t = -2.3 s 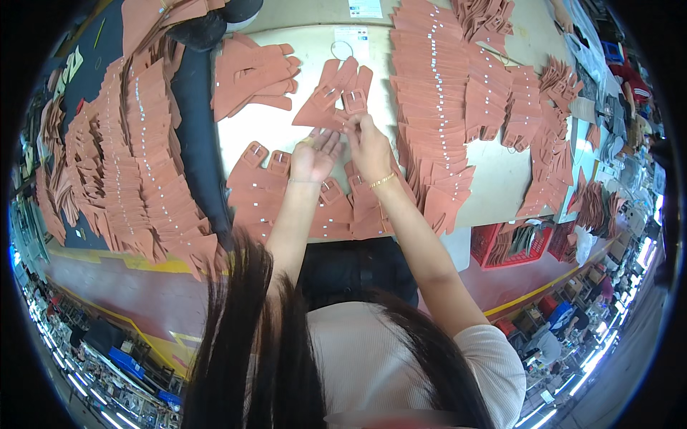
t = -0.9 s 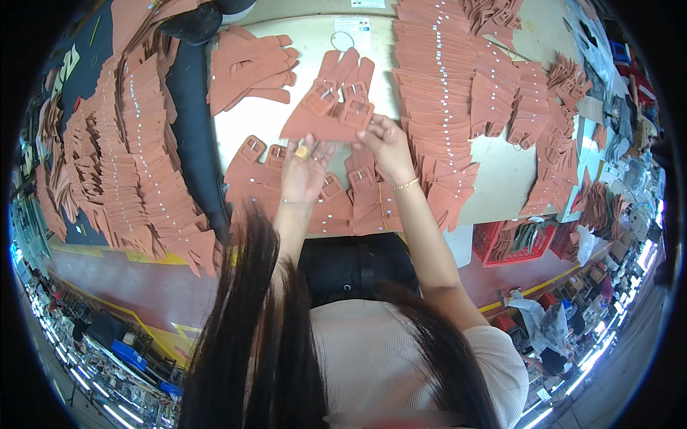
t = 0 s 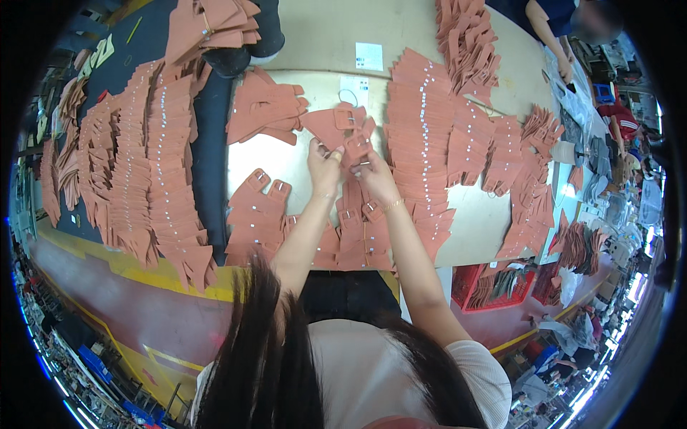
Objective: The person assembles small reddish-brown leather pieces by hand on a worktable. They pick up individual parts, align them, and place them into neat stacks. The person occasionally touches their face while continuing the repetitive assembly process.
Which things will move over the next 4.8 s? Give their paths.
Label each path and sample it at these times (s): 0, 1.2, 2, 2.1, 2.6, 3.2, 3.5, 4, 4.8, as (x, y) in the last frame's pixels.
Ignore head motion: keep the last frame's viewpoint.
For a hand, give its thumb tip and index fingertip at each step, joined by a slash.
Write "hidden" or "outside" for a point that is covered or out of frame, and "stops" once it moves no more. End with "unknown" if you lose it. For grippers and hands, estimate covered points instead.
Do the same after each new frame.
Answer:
leather strap set with buckles: (341, 131) (315, 219) (290, 179) (301, 168) (386, 7) (387, 12) (387, 13) (387, 13) hidden
leather strap set with buckles: hidden hidden (479, 82) (479, 82) (479, 82) (472, 90) (472, 94) (474, 91) (394, 6)
thin rubber band: hidden (306, 216) (352, 175) (346, 174) (327, 168) (327, 168) (327, 168) (327, 168) hidden
left hand: (342, 146)/(327, 133) (290, 209)/(289, 167) (274, 182)/(272, 162) (282, 173)/(281, 154) (377, 19)/(377, 16) (380, 26)/(379, 34) (370, 37)/(373, 44) (354, 52)/(354, 41) (357, 58)/(355, 46)
right hand: (360, 167)/(354, 153) (312, 217)/(320, 210) (355, 180)/(359, 180) (345, 184)/(352, 183) (433, 114)/(430, 110) (478, 101)/(485, 98) (477, 101)/(484, 100) (481, 99)/(487, 99) (406, 13)/(407, 7)

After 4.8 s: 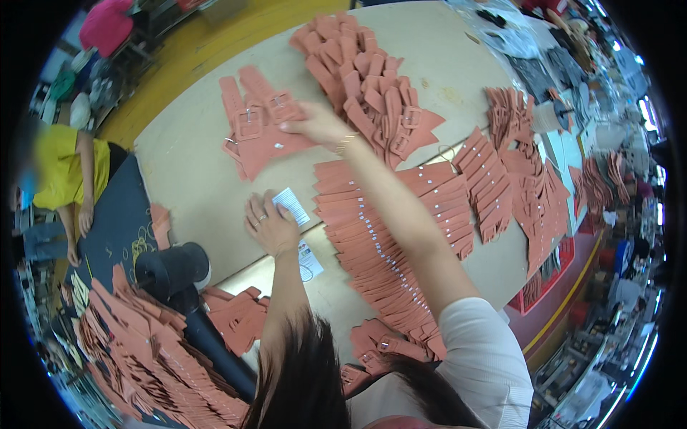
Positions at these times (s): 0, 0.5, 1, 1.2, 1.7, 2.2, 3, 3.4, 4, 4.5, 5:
leather strap set with buckles: (409, 129) (409, 129) (409, 128) (408, 128) (411, 133) (287, 129) (255, 116) stops
leather strap set with buckles: hidden hidden hidden hidden hidden hidden (400, 121) (397, 122) (398, 125) (404, 133) (401, 138)
right hand: (281, 130)/(279, 113) (403, 101)/(405, 83) (415, 121)/(414, 100) (419, 123)/(414, 101) (431, 140)/(429, 123) (314, 122)/(320, 105) (289, 100)/(292, 83) (412, 124)/(418, 102) (408, 128)/(417, 109) (421, 140)/(423, 123) (417, 144)/(414, 124)

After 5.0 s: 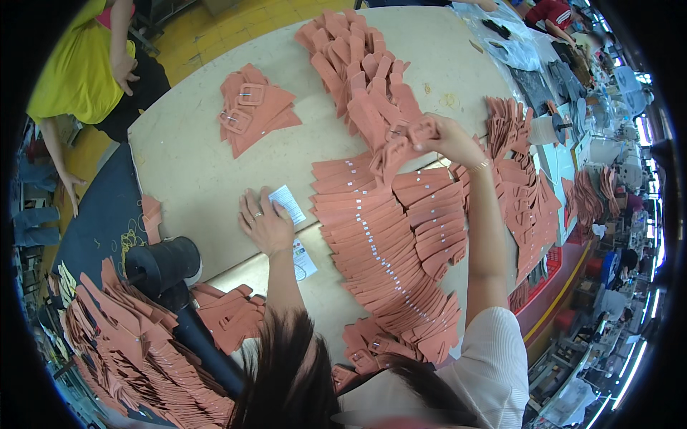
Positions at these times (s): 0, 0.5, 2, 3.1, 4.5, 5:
leather strap set with buckles: (403, 142) (391, 130) (388, 113) stops
leather strap set with buckles: hidden hidden (365, 352) (372, 343) (315, 292) (315, 292)
leather piece with two buckles: hidden hidden hidden outside (283, 389) (282, 396)
left hand: (273, 204)/(263, 189) (274, 203)/(263, 189) (265, 216)/(252, 200) (361, 355)/(368, 347) (254, 372)/(259, 364) (261, 370)/(262, 362)
right hand: (418, 149)/(416, 128) (408, 134)/(411, 110) (308, 225)/(308, 192) unknown

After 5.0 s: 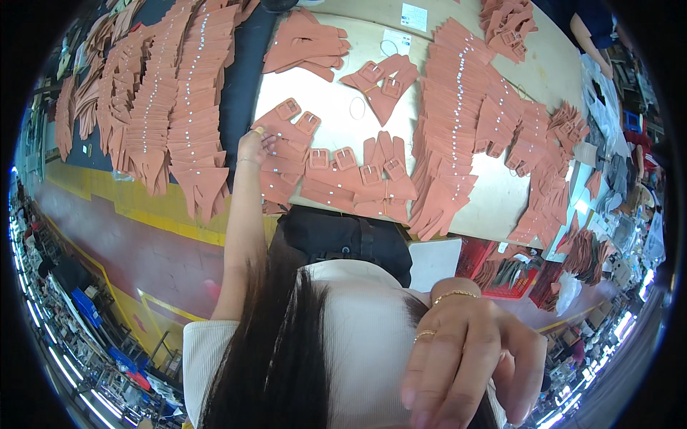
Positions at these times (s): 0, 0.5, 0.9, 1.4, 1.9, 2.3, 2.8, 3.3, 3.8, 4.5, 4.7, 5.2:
leather strap set with buckles: (382, 83) (382, 83) (382, 83) (382, 86) (384, 85) (375, 87) (417, 89) (353, 99) (358, 99) (357, 100) (357, 98) (395, 38)
leather piece with two buckles: (284, 128) (307, 87) (392, 55) (387, 58) (392, 68) hidden hidden hidden hidden hidden hidden hidden
thin rubber band: hidden hidden hidden hidden hidden hidden hidden hidden hidden hidden (383, 109) (401, 113)
left hand: (259, 128)/(264, 127) (286, 102)/(285, 96) (346, 80)/(342, 77) (366, 111)/(365, 107) (374, 111)/(369, 98) (360, 111)/(359, 95) (376, 110)/(388, 86) (337, 106)/(333, 91) (343, 107)/(354, 110) (328, 99)/(348, 116) (343, 101)/(347, 109) (387, 44)/(392, 46)
right hand: (518, 421)/(531, 424) (547, 372)/(564, 366) (596, 269)/(595, 233) (384, 87)/(379, 72) (390, 95)/(387, 88) (367, 91)/(369, 89) (447, 53)/(444, 58) (395, 116)/(400, 102) (377, 120)/(386, 116) (373, 106)/(378, 107) (375, 104)/(380, 106) (414, 116)/(411, 117)

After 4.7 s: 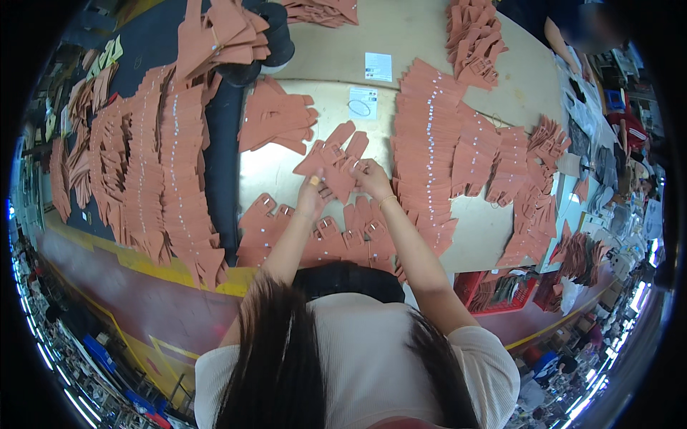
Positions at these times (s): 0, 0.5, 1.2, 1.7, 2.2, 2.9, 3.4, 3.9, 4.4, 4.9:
leather strap set with buckles: (333, 162) (360, 102) (392, 64) outside (334, 8) hidden hidden hidden hidden hidden
leather strap set with buckles: (365, 234) (365, 234) (365, 234) (365, 234) (365, 234) (365, 234) (366, 229) (373, 233) (330, 173) (330, 173)
thin rubber band: (359, 168) (375, 175) stops
left hand: (320, 169)/(325, 172) (351, 114)/(357, 114) (367, 111)/(356, 90) (362, 98)/(352, 81) (361, 97)/(352, 81) (323, 112)/(317, 119) (242, 216)/(251, 216) (238, 238)/(247, 238) (243, 261)/(250, 259) (253, 249)/(261, 244)
right hand: (350, 167)/(355, 166) (387, 179)/(385, 178) (397, 69)/(397, 63) outside (347, 5)/outside (393, 213)/(392, 203) (381, 231)/(390, 218) (380, 238)/(392, 230) (373, 186)/(391, 162) (361, 234)/(365, 219)

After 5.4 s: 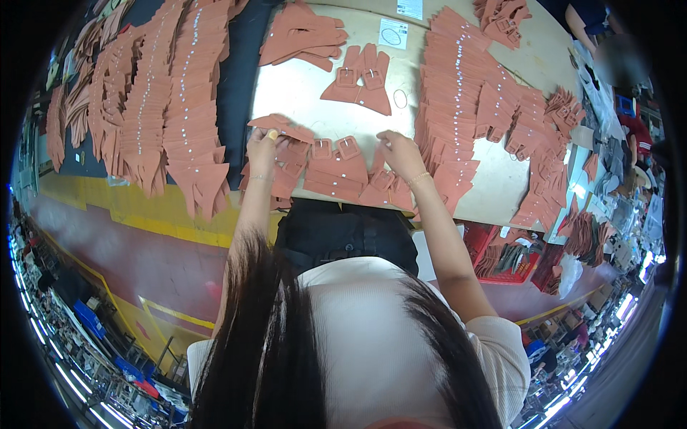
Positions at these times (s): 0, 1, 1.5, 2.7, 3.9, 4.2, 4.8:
leather strap set with buckles: (360, 83) (349, 80) (327, 105) (329, 135) (301, 121) (284, 132) (296, 107)
leather piece with two buckles: (281, 130) (397, 69) (342, 140) (347, 152) (377, 126) (368, 127) (404, 92)
thin rubber band: hidden hidden hidden (355, 110) (398, 107) (398, 75) (398, 75)
left hand: (275, 129)/(275, 127) (347, 94)/(346, 95) (316, 115)/(314, 96) (312, 142)/(313, 130) (273, 138)/(259, 102) (271, 149)/(269, 127) (293, 117)/(295, 99)
right hand: (379, 147)/(381, 139) (418, 78)/(425, 66) (352, 117)/(355, 105) (361, 98)/(359, 107) (388, 104)/(394, 105) (381, 123)/(400, 106) (402, 92)/(410, 88)

